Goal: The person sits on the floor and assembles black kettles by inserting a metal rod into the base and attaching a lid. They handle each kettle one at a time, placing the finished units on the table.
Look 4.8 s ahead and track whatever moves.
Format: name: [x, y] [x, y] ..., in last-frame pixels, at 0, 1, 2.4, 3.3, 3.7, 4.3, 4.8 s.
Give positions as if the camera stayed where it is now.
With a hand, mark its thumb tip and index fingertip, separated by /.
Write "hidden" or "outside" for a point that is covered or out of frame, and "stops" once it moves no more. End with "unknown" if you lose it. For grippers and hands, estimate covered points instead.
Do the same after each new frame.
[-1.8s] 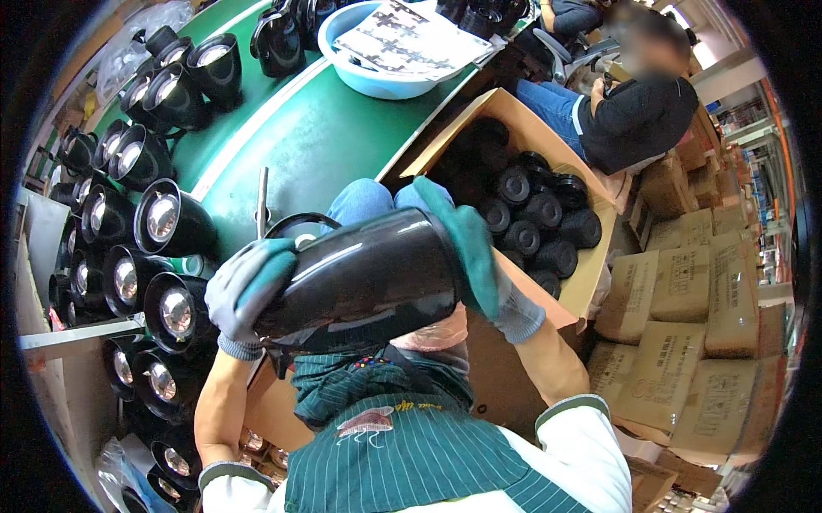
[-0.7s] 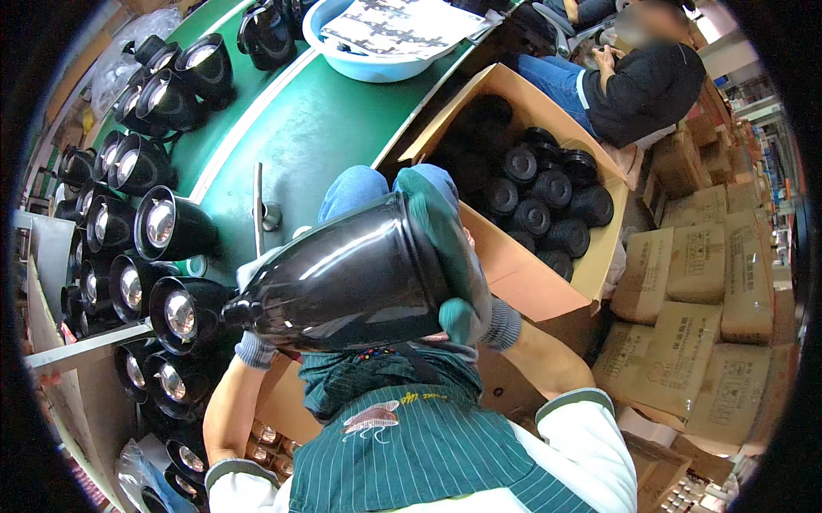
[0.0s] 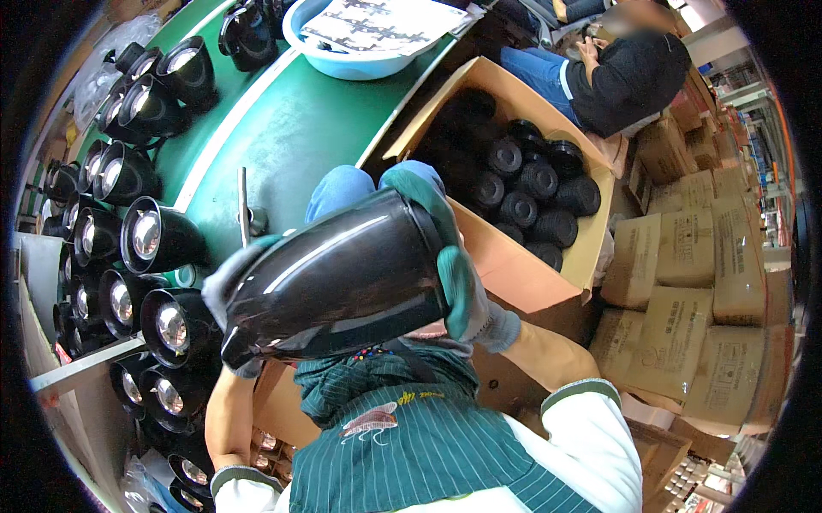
black kettle body: [337, 280] [373, 233] [465, 272] [384, 243] [326, 266] [363, 235] [375, 292]
round black base cap: [430, 250] [467, 191] hidden [497, 248] [461, 271] [425, 181] [376, 244]
left hand: [276, 268]/[271, 241] [321, 285]/[293, 216] [408, 369]/[402, 347] [243, 260]/[295, 236] [239, 283]/[226, 243] [310, 270]/[313, 230] [279, 254]/[279, 233]
right hand: [424, 277]/[412, 194] [493, 195]/[442, 186] [520, 243]/[463, 210] [493, 301]/[465, 191] [463, 331]/[457, 213] [486, 306]/[485, 168] [391, 311]/[397, 231]

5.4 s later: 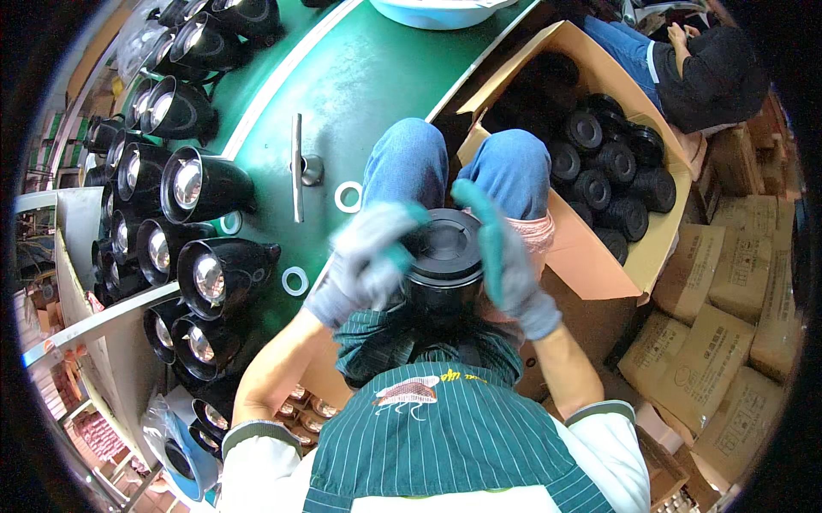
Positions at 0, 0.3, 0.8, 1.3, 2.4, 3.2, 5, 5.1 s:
black kettle body: [443, 285] [431, 300] [436, 311] [436, 311] [436, 311] hidden [414, 273] [413, 269]
round black base cap: [443, 246] [430, 248] [440, 261] [455, 277] [412, 280] hidden [353, 81] [351, 75]
metal T-handle wrench: [301, 168] [300, 155] [421, 232] [436, 265] [454, 264] hidden [314, 187] [314, 187]
left hand: [406, 257]/[409, 219] [315, 172]/[291, 150] [422, 282]/[404, 180] [483, 334]/[433, 213] [495, 190]/[469, 199] [504, 248]/[520, 203] [301, 77]/[351, 72] [297, 76]/[347, 71]
right hand: [475, 238]/[464, 192] [475, 239]/[468, 186] [472, 155]/[427, 145] [466, 168]/[427, 175] [452, 394]/[479, 371] [395, 362]/[366, 303] [424, 333]/[408, 271] [426, 331]/[408, 273]

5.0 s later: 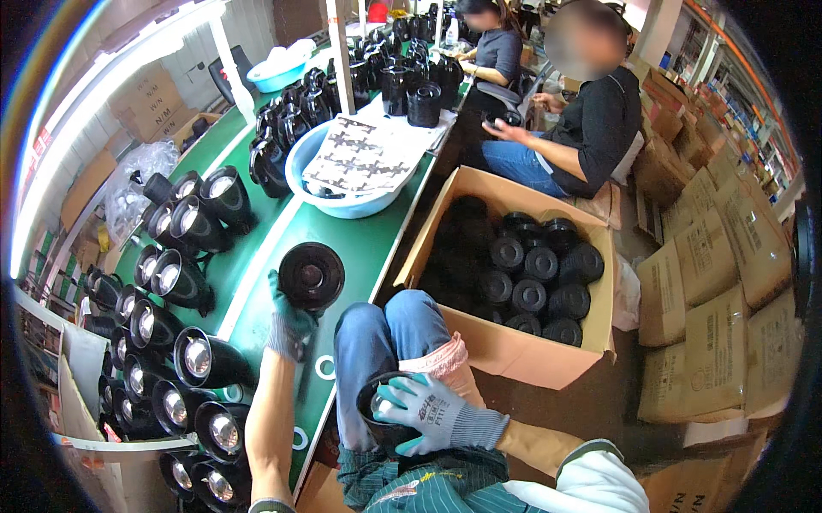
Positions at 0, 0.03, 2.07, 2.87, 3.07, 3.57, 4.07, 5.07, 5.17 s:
black kettle body: [392, 417] [391, 414] [357, 313] [332, 410] [332, 407] [330, 371] [348, 402] [342, 403] [352, 402]
round black base cap: hidden hidden [385, 163] [361, 183] [364, 188] [326, 249] [362, 372] [400, 381] [407, 378]
left hand: [273, 275]/[308, 268] [270, 273]/[305, 266] [361, 333]/[346, 306] [289, 381]/[302, 364] [291, 381]/[299, 365] [334, 366]/[327, 347] [359, 413]/[348, 373] [301, 396]/[297, 381] [311, 400]/[307, 385]
right hand: [402, 452]/[378, 410] [404, 450]/[379, 412] [455, 208]/[445, 204] [366, 171]/[385, 152] [361, 177]/[377, 158] [318, 263]/[320, 224] [400, 436]/[396, 380] [415, 443]/[393, 337] [418, 438]/[394, 332]

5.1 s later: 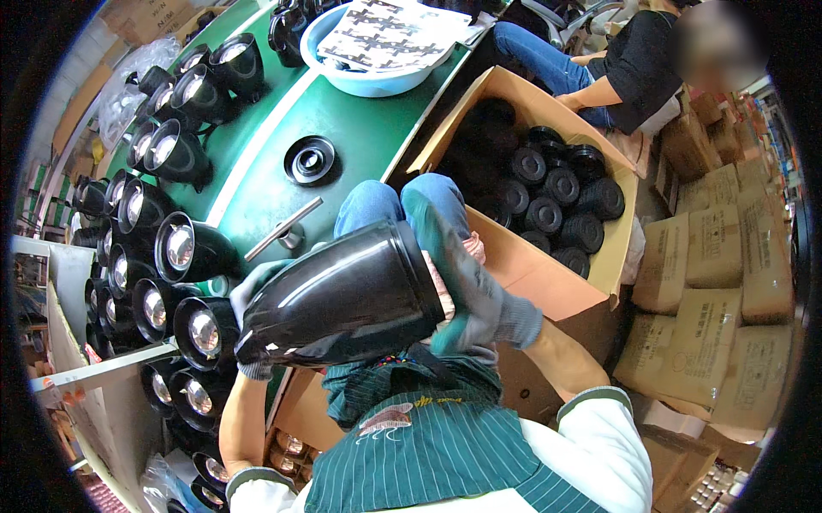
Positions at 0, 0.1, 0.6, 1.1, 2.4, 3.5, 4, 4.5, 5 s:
black kettle body: [337, 298] [347, 297] [340, 298] [344, 289] [357, 293] [369, 320] [410, 274] [408, 320] [410, 326]
metal T-handle wrench: [285, 231] [285, 231] [285, 231] [285, 231] [285, 231] [285, 231] [285, 231] [287, 224] [415, 273]
round black base cap: [421, 272] [432, 268] [414, 276] [419, 267] [469, 277] [372, 278] [449, 219] [407, 283] [413, 298]
left hand: [292, 286]/[290, 267] [304, 290]/[301, 272] [294, 303]/[292, 283] [304, 286]/[306, 264] [279, 296]/[273, 261] [346, 317]/[386, 291] [378, 321]/[349, 283] [285, 237]/[276, 221] [405, 315]/[391, 276]
right hand: [427, 354]/[420, 214] [436, 349]/[421, 209] [416, 334]/[417, 224] [434, 325]/[428, 246] [443, 312]/[444, 231] [394, 369]/[388, 274] [481, 216]/[447, 199] [454, 274]/[429, 253] [416, 207]/[385, 213]

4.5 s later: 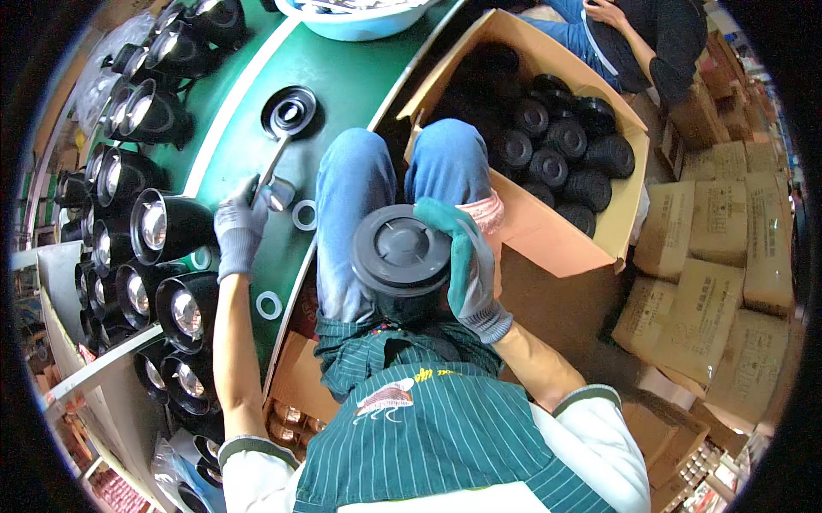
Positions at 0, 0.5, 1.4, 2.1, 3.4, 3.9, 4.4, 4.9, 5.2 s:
black kettle body: [405, 285] [406, 291] [406, 291] [404, 127] outside stops
metal T-handle wrench: [271, 180] [412, 234] [389, 231] [251, 177] stops
round black base cap: [402, 249] [410, 264] [388, 267] [496, 94] hidden hidden hidden hidden hidden
black kettle body: [217, 19] [217, 19] [217, 19] [217, 19] outside [209, 13] [350, 161] [309, 206] [325, 231]
left hand: [268, 195]/[258, 177] [400, 286]/[383, 240] [329, 195]/[352, 180] [348, 251]/[297, 177] [242, 10]/outside [202, 86]/[208, 54] [291, 229]/[270, 184] [310, 222]/[301, 200] [311, 230]/[306, 212]
right hand: [458, 239]/[430, 211] [414, 157]/[378, 165] [454, 247]/[441, 216] [515, 105]/[463, 94] [330, 89]/[326, 74] [274, 70]/[257, 9] [429, 226]/[457, 151] [497, 139]/[537, 133] [500, 154]/[540, 132]

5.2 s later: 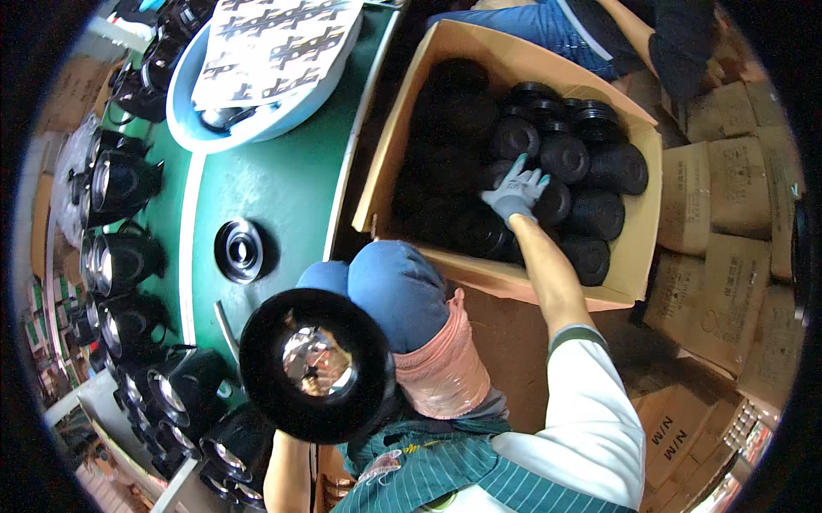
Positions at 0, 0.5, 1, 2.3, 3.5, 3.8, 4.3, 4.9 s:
black kettle body: [317, 366] [310, 379] [313, 412] [334, 407] [178, 285] [161, 146] [163, 122] [163, 122]
round black base cap: [503, 182] [380, 392] [383, 468] [418, 354] [194, 254] hidden hidden hidden
left hand: [303, 374]/[295, 350] [309, 383]/[315, 353] [273, 416]/[268, 390] [261, 446]/[248, 435] [141, 312]/[124, 288] [131, 146]/[131, 133] [129, 119]/[123, 115] [108, 162]/[97, 149]
right hand: [486, 197]/[527, 156] [423, 437]/[357, 301] [407, 492]/[355, 414] [412, 385]/[399, 341] [301, 282]/[295, 240] [291, 247]/[283, 221] [282, 235]/[278, 214] [255, 205]/[243, 179]

